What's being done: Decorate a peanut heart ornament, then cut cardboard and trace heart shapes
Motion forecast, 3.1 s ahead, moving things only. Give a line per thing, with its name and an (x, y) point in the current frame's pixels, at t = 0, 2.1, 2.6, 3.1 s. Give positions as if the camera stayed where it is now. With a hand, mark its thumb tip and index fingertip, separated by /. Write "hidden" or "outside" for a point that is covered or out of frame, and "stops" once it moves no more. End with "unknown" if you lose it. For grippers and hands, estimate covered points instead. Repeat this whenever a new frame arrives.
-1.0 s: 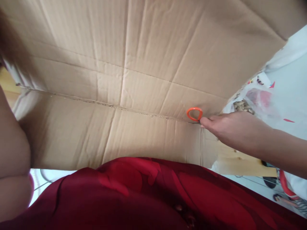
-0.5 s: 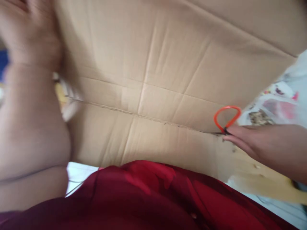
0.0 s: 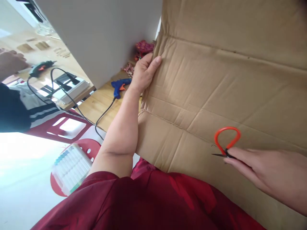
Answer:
large brown cardboard sheet with printed tape: (225, 89) (192, 84) (202, 76) (194, 76)
orange-red handled scissors: hidden hidden (151, 96) (144, 99)
left hand: (164, 54)/(160, 66) (153, 86)/(140, 82) (153, 85)/(139, 82) (154, 85)/(142, 82)

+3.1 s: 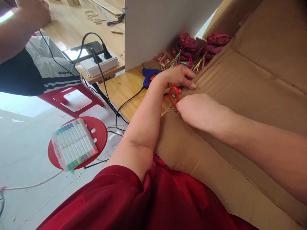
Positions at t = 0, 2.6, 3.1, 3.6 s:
large brown cardboard sheet with printed tape: (254, 96) outside hidden hidden
orange-red handled scissors: (174, 99) outside stops
right hand: (183, 109)/(182, 111) outside unknown

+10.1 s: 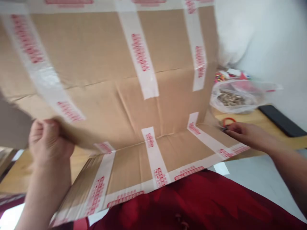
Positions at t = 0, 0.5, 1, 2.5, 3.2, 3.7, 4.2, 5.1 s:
large brown cardboard sheet with printed tape: hidden (123, 98) (94, 107) (95, 110) (70, 116) (94, 108) (105, 105) (107, 102)
orange-red handled scissors: (228, 125) (183, 135) (117, 150) (87, 165) (114, 158) (109, 152) (109, 159) (123, 154)

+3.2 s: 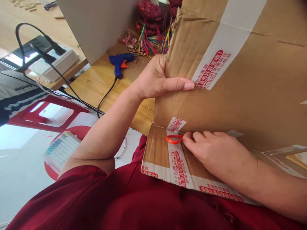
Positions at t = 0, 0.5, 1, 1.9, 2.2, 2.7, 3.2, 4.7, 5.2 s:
large brown cardboard sheet with printed tape: (254, 83) (276, 89) (264, 89) (272, 87) (271, 86) (266, 86) (268, 86) (257, 86) (254, 86)
orange-red handled scissors: (177, 139) (178, 131) (175, 137) (187, 141) (194, 142) (195, 144) (200, 148) (216, 138) (210, 142)
left hand: (201, 88)/(193, 73) (200, 88)/(188, 76) (212, 3)/(206, 3) (190, 90)/(160, 85) (188, 93)/(159, 84) (188, 91)/(161, 84) (188, 94)/(164, 84) (183, 96)/(160, 80) (183, 95)/(157, 79)
right hand: (199, 143)/(189, 138) (205, 143)/(193, 143) (200, 145)/(190, 141) (214, 145)/(203, 142) (222, 148)/(209, 144) (222, 151)/(212, 147) (230, 155)/(216, 149) (249, 151)/(244, 154) (246, 153)/(238, 156)

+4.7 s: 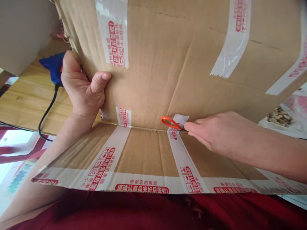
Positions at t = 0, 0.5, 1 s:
orange-red handled scissors: (174, 125) (170, 130) (162, 130)
right hand: (202, 130)/(198, 134) (201, 133)/(194, 137) (194, 132)/(189, 137)

